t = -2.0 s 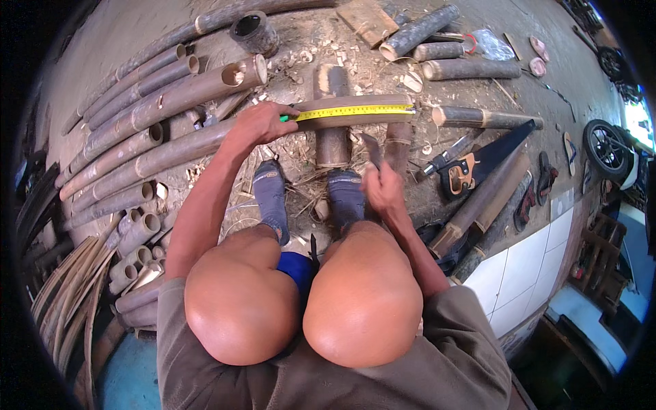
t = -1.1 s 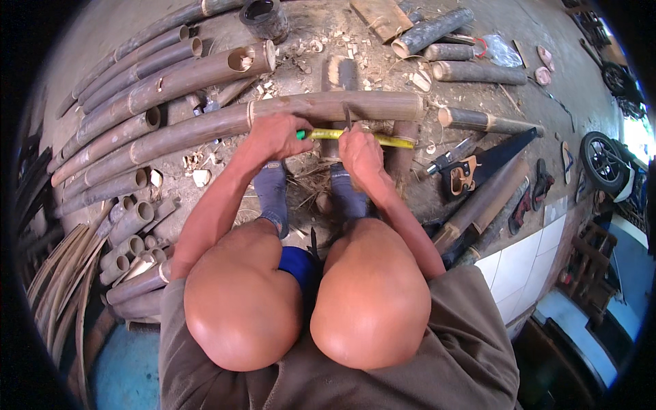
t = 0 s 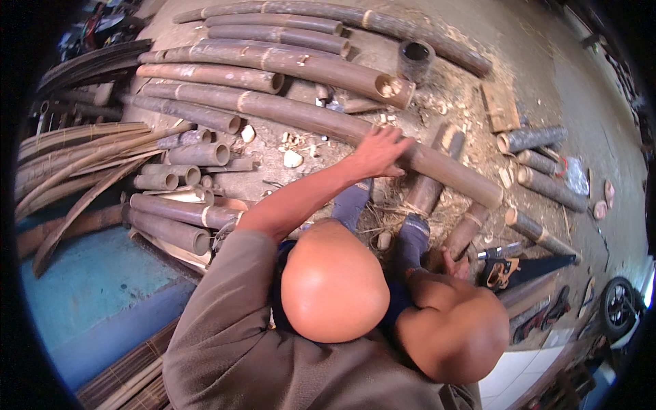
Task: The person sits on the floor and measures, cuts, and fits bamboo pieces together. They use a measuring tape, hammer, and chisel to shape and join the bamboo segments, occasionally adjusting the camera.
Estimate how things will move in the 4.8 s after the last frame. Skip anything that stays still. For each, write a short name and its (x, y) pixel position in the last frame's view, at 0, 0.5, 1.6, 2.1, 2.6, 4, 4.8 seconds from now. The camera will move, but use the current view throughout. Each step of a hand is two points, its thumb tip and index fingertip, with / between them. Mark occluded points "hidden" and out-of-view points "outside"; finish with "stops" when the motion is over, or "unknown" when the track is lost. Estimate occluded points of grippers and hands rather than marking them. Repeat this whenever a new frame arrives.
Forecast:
long brown bamboo pole: (333, 124) (340, 127) (357, 141) (356, 135) (341, 130) (350, 135) (364, 140)
short grey-brown bamboo segment: (554, 191) (554, 191) (554, 191) (554, 191) (554, 191) (552, 208) (438, 111)
frayed bamboo mallet: (464, 232) (486, 226) (507, 249) (487, 233) (486, 243) stops
left hand: (399, 172)/(411, 140) (397, 167)/(408, 139) (401, 182)/(406, 150) (397, 173)/(407, 141) (357, 161)/(369, 131) (399, 177)/(408, 144) (430, 82)/(428, 81)
right hand: (447, 296)/(451, 292) (447, 316)/(452, 304) (436, 310)/(446, 303) (456, 249)/(462, 257) (450, 255)/(465, 256) (549, 205)/(537, 192) (515, 229)/(523, 221)

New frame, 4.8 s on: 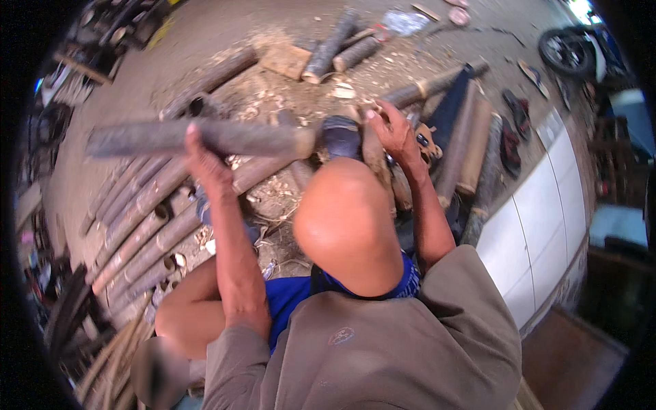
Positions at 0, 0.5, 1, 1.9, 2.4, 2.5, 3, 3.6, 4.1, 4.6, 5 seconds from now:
short grey-brown bamboo segment: (202, 139) (231, 141) (197, 125) (240, 98) (253, 96) (250, 95) (263, 93) (366, 80) (363, 88) stops
wooden-handled chisel: hidden hidden (570, 171) (317, 196) (303, 197) (301, 197) (316, 221) (321, 218) (368, 183) (299, 130) (295, 121)
left hand: (191, 128)/(201, 122) (252, 148)/(231, 146) (208, 122)/(184, 118) (254, 97)/(224, 89) (257, 92)/(228, 82) (255, 93)/(223, 83) (272, 98)/(251, 101) (342, 80)/(327, 59) (374, 193)/(368, 184) (315, 128)/(301, 124) (312, 123)/(297, 123)
right hand: (368, 117)/(376, 103) (407, 178)/(409, 179) (586, 163)/(574, 157) (306, 196)/(317, 198) (297, 198)/(303, 195) (298, 204)/(303, 201) (312, 228)/(323, 229) (327, 224)/(326, 209) (490, 142)/(485, 129) (458, 273)/(463, 260) (422, 298)/(424, 281)

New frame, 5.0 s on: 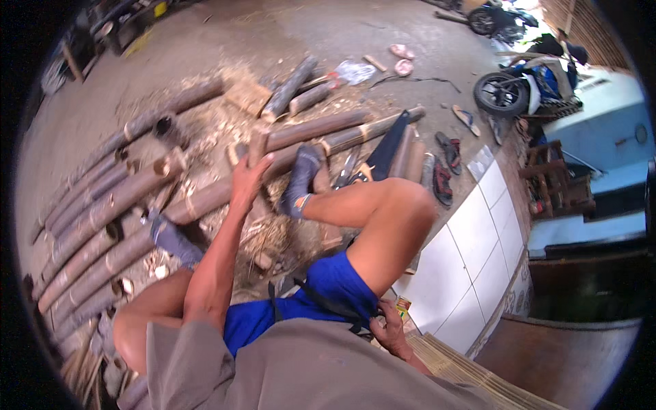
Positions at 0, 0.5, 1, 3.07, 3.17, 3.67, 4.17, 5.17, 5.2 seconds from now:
wooden-handled chisel: (254, 154) (254, 156) (253, 152) (207, 145) (190, 150) (125, 146) (146, 121) (296, 173) (297, 173)
frayed bamboo mallet: (325, 190) (325, 190) (325, 190) (325, 190) (325, 190) (315, 190) (323, 183) (431, 132) (430, 138)
left hand: (271, 157)/(254, 157) (269, 155)/(262, 161) (266, 154)/(257, 156) (216, 140)/(216, 148) (206, 142)/(205, 149) (137, 127)/(139, 132) (155, 113)/(148, 118) (310, 181)/(296, 161) (310, 180)/(296, 161)
right hand: (373, 317)/(372, 302) (375, 321)/(375, 304) (376, 318)/(372, 301) (433, 219)/(434, 214) (409, 225)/(407, 221) (356, 213)/(353, 207) (355, 212)/(355, 202) (394, 190)/(403, 172) (387, 194)/(395, 176)

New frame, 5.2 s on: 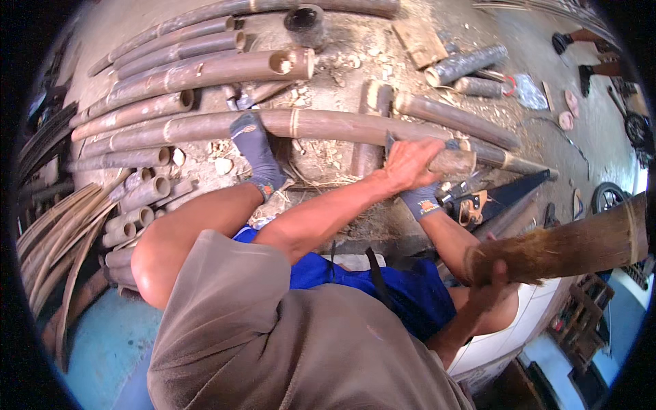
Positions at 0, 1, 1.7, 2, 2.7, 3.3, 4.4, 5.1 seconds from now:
wooden-handled chisel: (433, 159) (426, 133) (427, 135) (412, 132) (413, 134) (418, 108) (267, 28) (313, 104)
frayed bamboo mallet: (564, 249) (498, 191) (569, 238) (460, 186) (505, 222) (439, 210) (452, 164) (408, 171)
left hand: (439, 176)/(440, 147) (435, 146)/(427, 129) (435, 150)/(427, 133) (416, 142)/(409, 125) (427, 148)/(417, 130) (425, 118)/(411, 112) (283, 16)/(282, 22) (319, 91)/(322, 96)
right hand: (498, 264)/(511, 241) (456, 217)/(474, 212) (548, 231)/(553, 222) (470, 219)/(460, 204) (480, 262)/(475, 239) (425, 257)/(434, 235) (420, 216)/(434, 195) (385, 218)/(413, 190)

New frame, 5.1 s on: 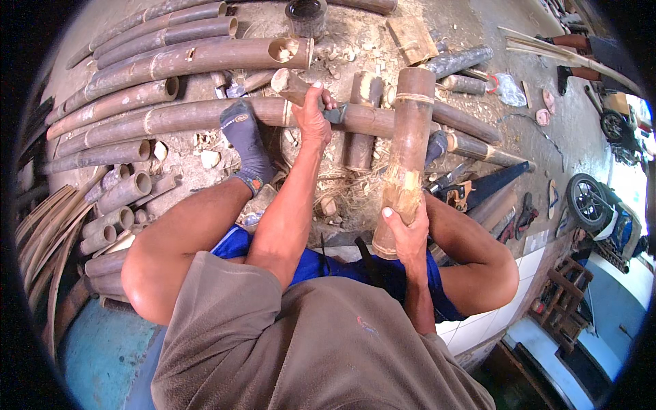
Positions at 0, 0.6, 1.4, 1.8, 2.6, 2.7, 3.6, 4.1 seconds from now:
wooden-handled chisel: (310, 98) (309, 104) (318, 112) (320, 103) (325, 104) (321, 104) (327, 105) (415, 125)
frayed bamboo mallet: (406, 164) (396, 137) outside hidden (243, 59) hidden (387, 75) (509, 158)
left hand: (317, 85)/(319, 90) (322, 93)/(319, 97) (326, 95)/(326, 90) (333, 93)/(332, 97) (339, 98)/(343, 100) (332, 96)/(333, 99) (341, 100)/(343, 95) (438, 133)/(426, 114)
right hand: (386, 210)/(409, 183) (383, 195)/(416, 155) (233, 79)/outside unknown

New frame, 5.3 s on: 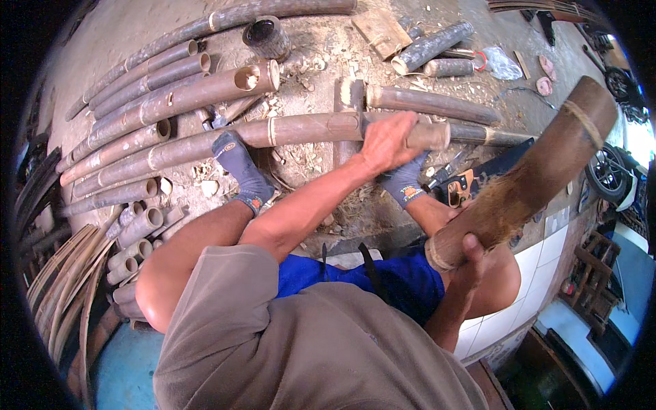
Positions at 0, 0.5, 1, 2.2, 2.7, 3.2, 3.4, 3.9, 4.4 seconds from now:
wooden-handled chisel: (408, 133) (394, 139) (379, 114) (388, 121) (400, 126) (389, 124) (384, 126) (376, 124) (267, 96)
frayed bamboo mallet: (528, 184) (516, 192) (500, 176) (518, 158) (579, 206) (580, 221) (440, 166) (464, 171) (459, 155)
left hand: (418, 146)/(416, 120) (406, 146)/(401, 123) (393, 127)/(383, 101) (404, 133)/(393, 112) (415, 135)/(404, 119) (401, 134)/(391, 120) (395, 125)/(384, 112) (391, 130)/(384, 114) (285, 88)/(263, 86)
right hand: (471, 236)/(476, 205) (461, 246)/(470, 223) (444, 238)/(456, 199) (487, 194)/(512, 173) (542, 202)/(553, 193) (561, 204)/(552, 193) (462, 193)/(464, 183) (454, 199)/(462, 180) (427, 197)/(454, 170)

